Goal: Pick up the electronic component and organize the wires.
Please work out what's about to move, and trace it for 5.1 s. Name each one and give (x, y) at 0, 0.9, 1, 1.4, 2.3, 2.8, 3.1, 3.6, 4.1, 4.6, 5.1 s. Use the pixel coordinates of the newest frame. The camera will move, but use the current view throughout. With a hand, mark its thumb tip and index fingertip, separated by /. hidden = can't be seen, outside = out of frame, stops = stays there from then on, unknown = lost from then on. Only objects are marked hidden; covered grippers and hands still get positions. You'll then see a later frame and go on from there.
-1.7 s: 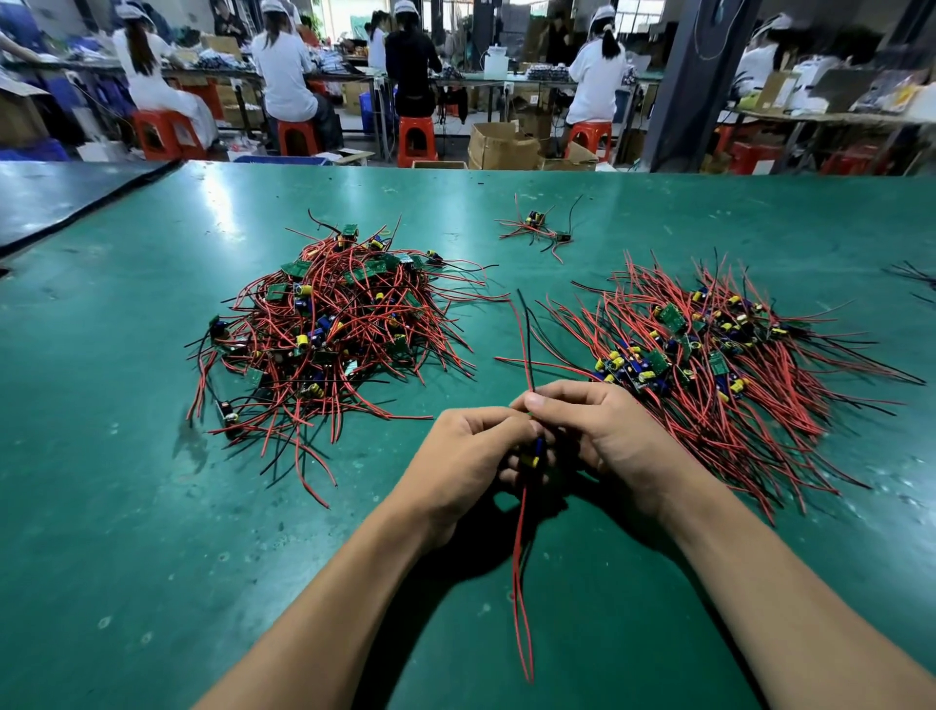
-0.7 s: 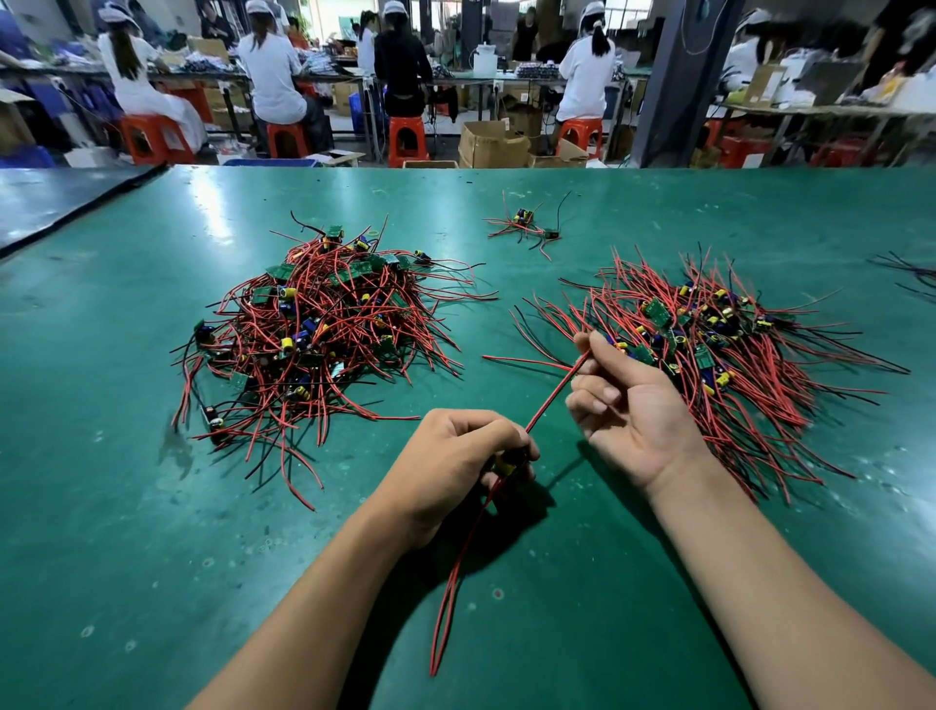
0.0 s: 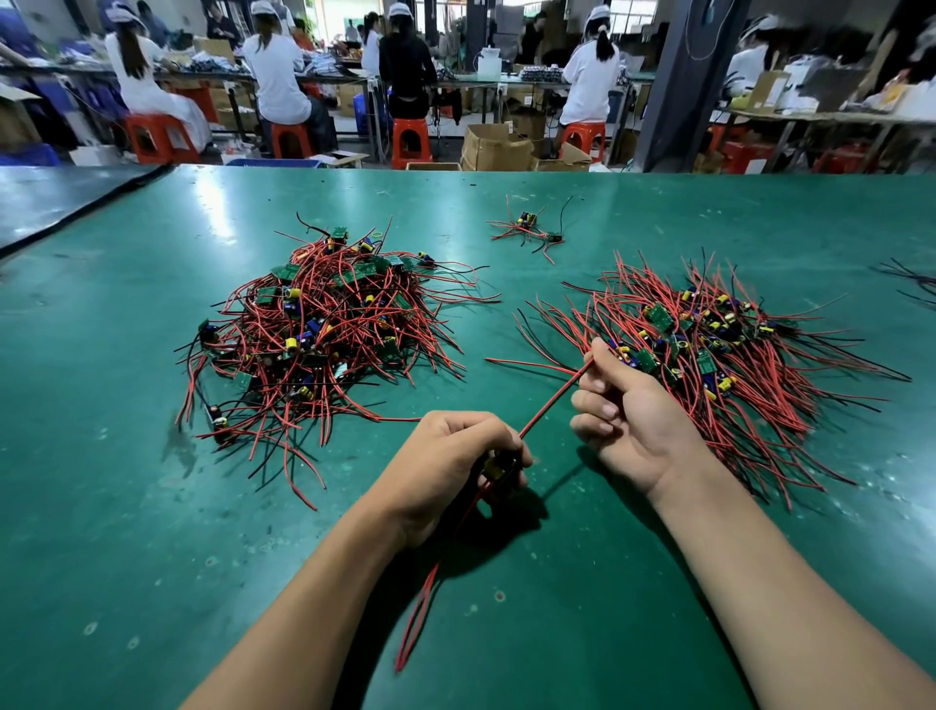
small circuit board with red and black wires: (497, 467) (502, 427) (503, 423) (480, 378) (527, 440) (514, 456) (515, 457) (511, 462) (514, 466) (526, 437) (525, 424)
left hand: (520, 446)/(530, 468) (492, 389)/(516, 405) (504, 407)/(511, 395) (487, 380)/(488, 363) (522, 428)/(533, 429) (518, 437)/(530, 440) (522, 443)/(536, 451) (525, 443)/(540, 453) (523, 448)/(538, 460) (493, 374)/(532, 420) (452, 355)/(517, 397)
right hand: (587, 343)/(587, 364) (538, 377)/(531, 386) (532, 392)/(529, 392) (489, 386)/(492, 411) (509, 403)/(522, 408) (504, 414)/(507, 410) (528, 385)/(537, 386) (566, 351)/(559, 367) (586, 350)/(581, 357) (595, 334)/(562, 352) (512, 389)/(513, 373)

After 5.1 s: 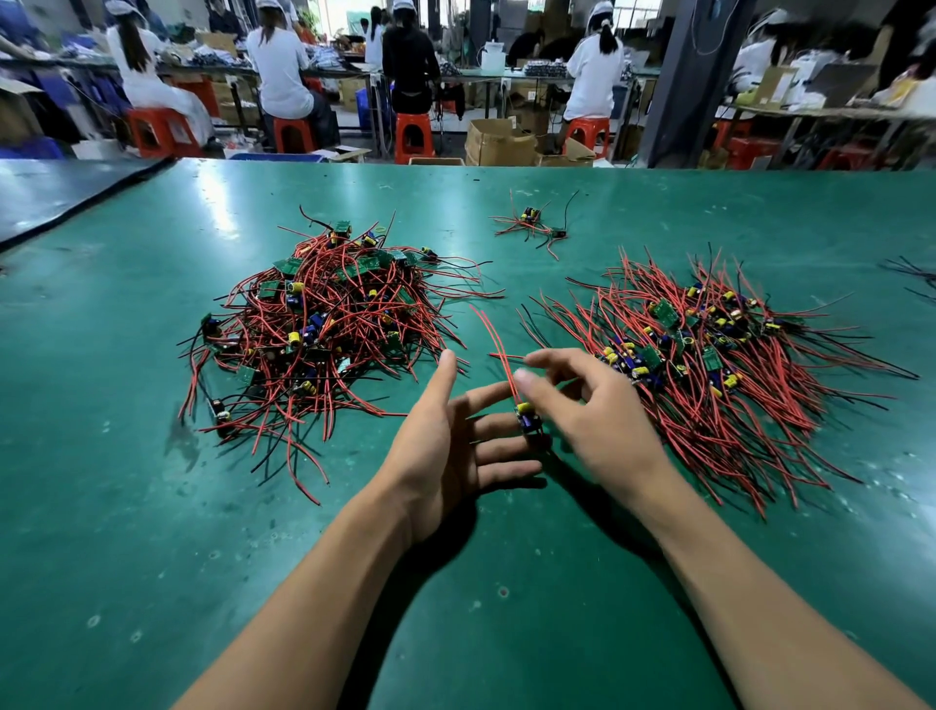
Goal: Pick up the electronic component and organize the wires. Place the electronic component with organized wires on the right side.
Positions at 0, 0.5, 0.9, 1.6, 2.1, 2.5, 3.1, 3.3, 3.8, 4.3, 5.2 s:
small circuit board with red and black wires: hidden hidden hidden hidden hidden hidden (380, 388) (416, 401) (525, 433) (520, 423) (504, 405)
left hand: (456, 351)/(521, 393) (461, 360)/(522, 399) (464, 383)/(472, 381) (374, 379)/(347, 343) (375, 382)/(358, 346) (373, 385)/(351, 348) (383, 384)/(375, 362) (434, 394)/(423, 385) (524, 446)/(521, 413) (517, 421)/(484, 397) (496, 410)/(480, 390)
right hand: (516, 386)/(518, 369) (616, 361)/(633, 321) (534, 399)/(528, 395) (517, 418)/(512, 411) (518, 421)/(513, 414) (519, 420)/(514, 417) (519, 417)/(514, 412) (521, 415)/(514, 409) (519, 380)/(510, 387) (516, 402)/(509, 371) (538, 377)/(523, 372)

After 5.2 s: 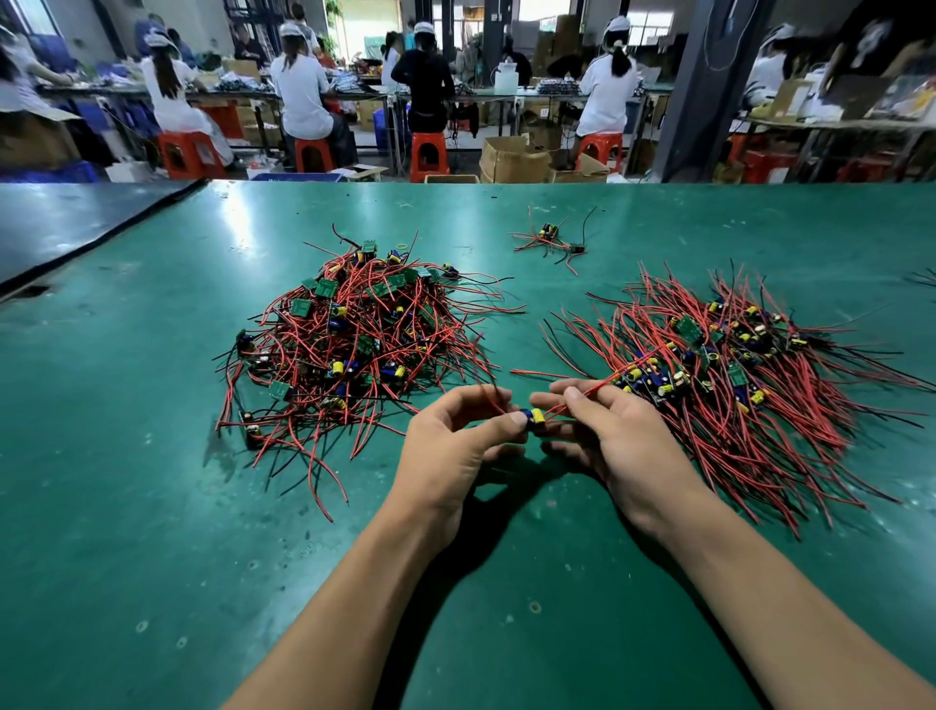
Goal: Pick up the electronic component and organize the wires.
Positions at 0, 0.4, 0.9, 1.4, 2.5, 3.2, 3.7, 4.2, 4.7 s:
small circuit board with red and black wires: (532, 419) (554, 395) (538, 448) (533, 453) (537, 468) (531, 473) (528, 462) (531, 476) (530, 478)
left hand: (525, 424)/(509, 404) (523, 442)/(517, 413) (535, 412)/(558, 418) (541, 434)/(549, 431) (553, 451)/(560, 456) (548, 456)/(555, 459) (545, 438)/(554, 445) (555, 454)/(560, 464) (555, 453)/(560, 462)
right hand: (565, 391)/(550, 386) (592, 373)/(575, 366) (555, 381)/(531, 373) (558, 381)/(527, 388) (595, 367)/(588, 384) (616, 353)/(611, 377) (540, 396)/(528, 412) (604, 359)/(595, 380) (626, 346)/(619, 375)

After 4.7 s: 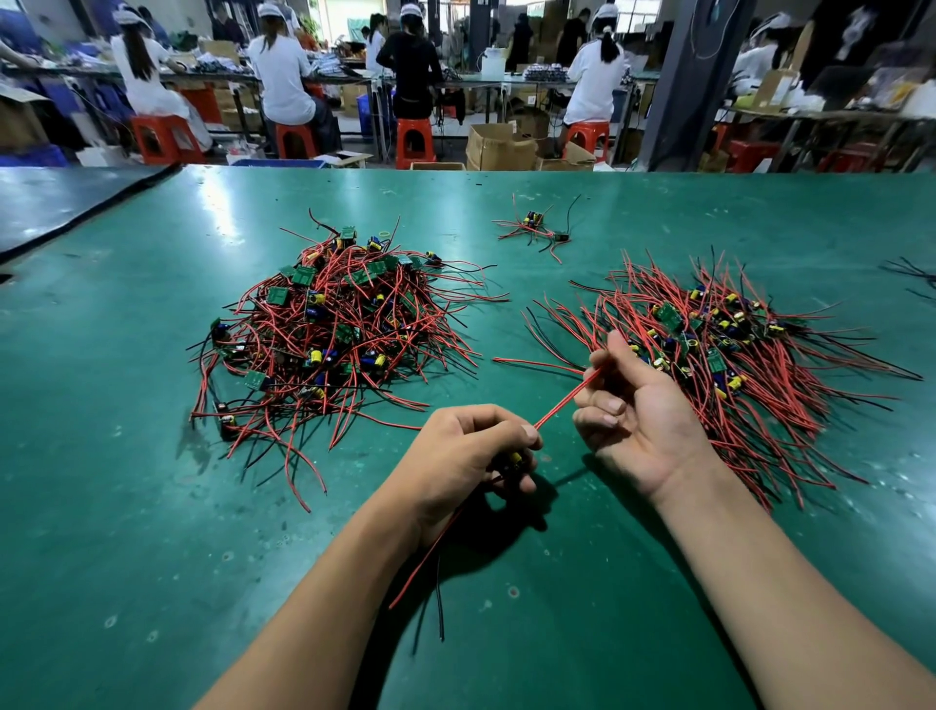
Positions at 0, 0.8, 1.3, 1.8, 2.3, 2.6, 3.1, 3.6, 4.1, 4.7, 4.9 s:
small circuit board with red and black wires: (509, 464) (512, 438) (487, 383) (504, 372) (528, 415) (529, 428) (538, 445) (529, 460) (528, 463) (522, 470) (520, 455)
left hand: (533, 439)/(538, 448) (509, 410)/(515, 398) (486, 379)/(487, 354) (491, 381)/(486, 352) (518, 392)/(534, 417) (532, 419)/(520, 425) (538, 425)/(543, 434) (534, 440)/(542, 451) (533, 442)/(544, 455) (535, 448)/(544, 459) (527, 434)/(535, 442)
right hand: (605, 332)/(597, 361) (587, 350)/(559, 369) (481, 434)/(488, 429) (519, 370)/(499, 403) (528, 406)/(526, 423) (508, 404)/(516, 410) (512, 391)/(500, 407) (532, 384)/(522, 403) (580, 356)/(562, 367) (592, 342)/(574, 357) (530, 378)/(508, 394)

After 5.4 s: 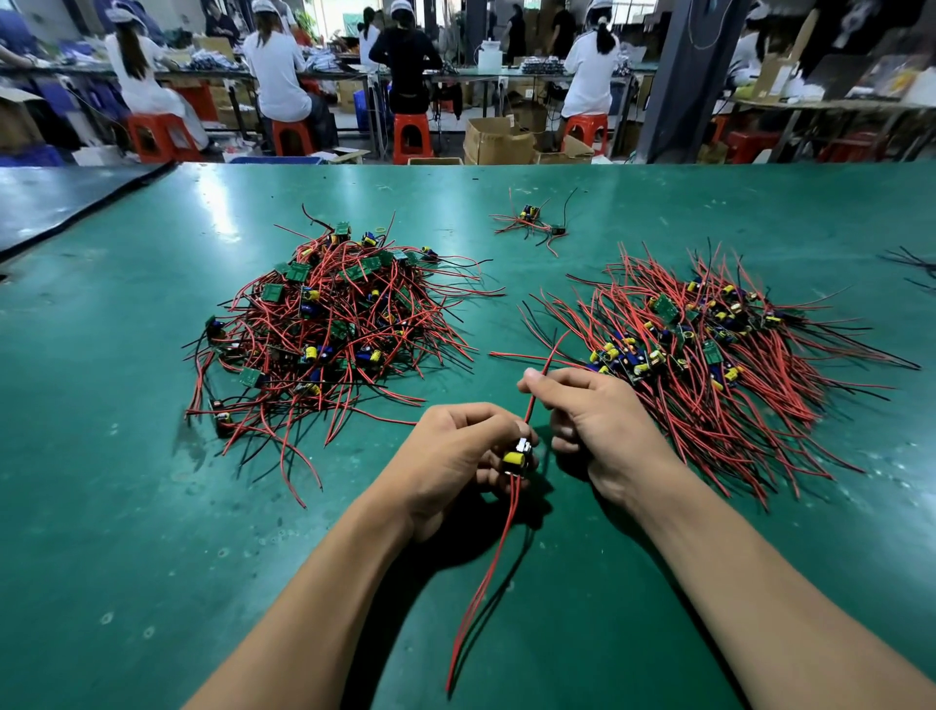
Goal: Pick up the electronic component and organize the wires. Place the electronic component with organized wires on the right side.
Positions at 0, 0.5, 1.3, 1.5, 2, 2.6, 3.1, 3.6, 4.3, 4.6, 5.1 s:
small circuit board with red and black wires: (516, 458) (520, 472) (519, 479) (518, 479) (528, 441) (523, 401) hidden hidden hidden hidden hidden
left hand: (529, 437)/(540, 445) (541, 449)/(549, 463) (539, 457)/(541, 468) (539, 461)/(540, 468) (510, 390)/(538, 424) (460, 356)/(492, 370) (489, 389)/(505, 396) (398, 396)/(379, 359) (397, 394)/(394, 386) (443, 390)/(448, 400) unknown
right hand: (524, 377)/(527, 392) (568, 351)/(574, 373) (564, 350)/(576, 377) (566, 346)/(580, 382) (591, 325)/(583, 373) (511, 407)/(508, 382) (524, 406)/(527, 381) (532, 404)/(538, 388) (523, 415)/(526, 397) (522, 416)/(525, 399) unknown

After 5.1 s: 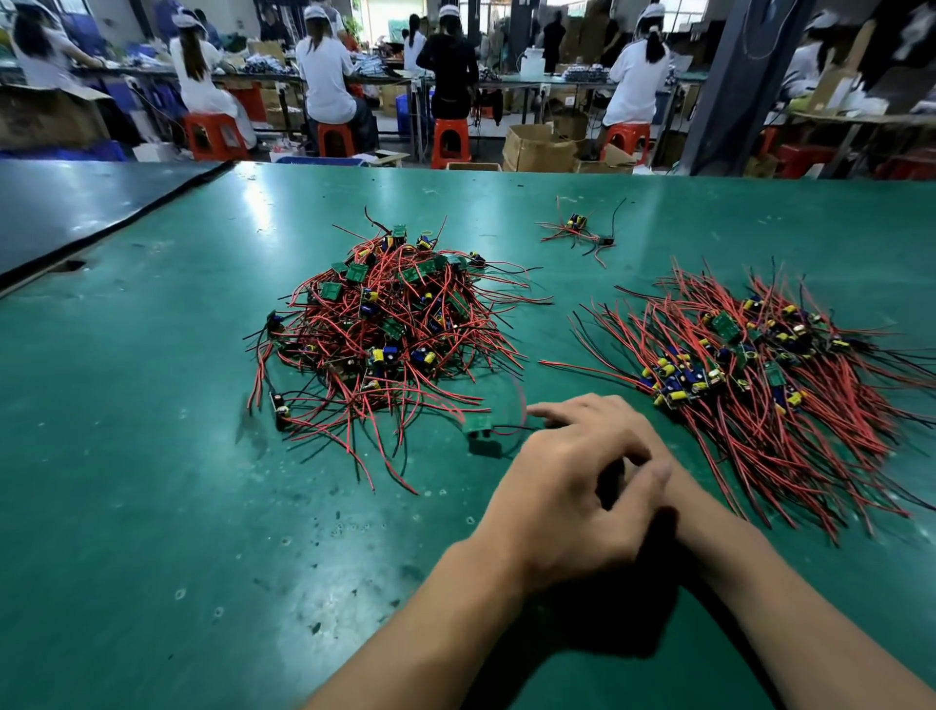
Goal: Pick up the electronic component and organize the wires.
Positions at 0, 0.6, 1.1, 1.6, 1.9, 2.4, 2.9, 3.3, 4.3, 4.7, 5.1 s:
small circuit board with red and black wires: hidden hidden (517, 412) (526, 422) (563, 443) (576, 462) (567, 449) (563, 447) (558, 471) (551, 482) (547, 470)

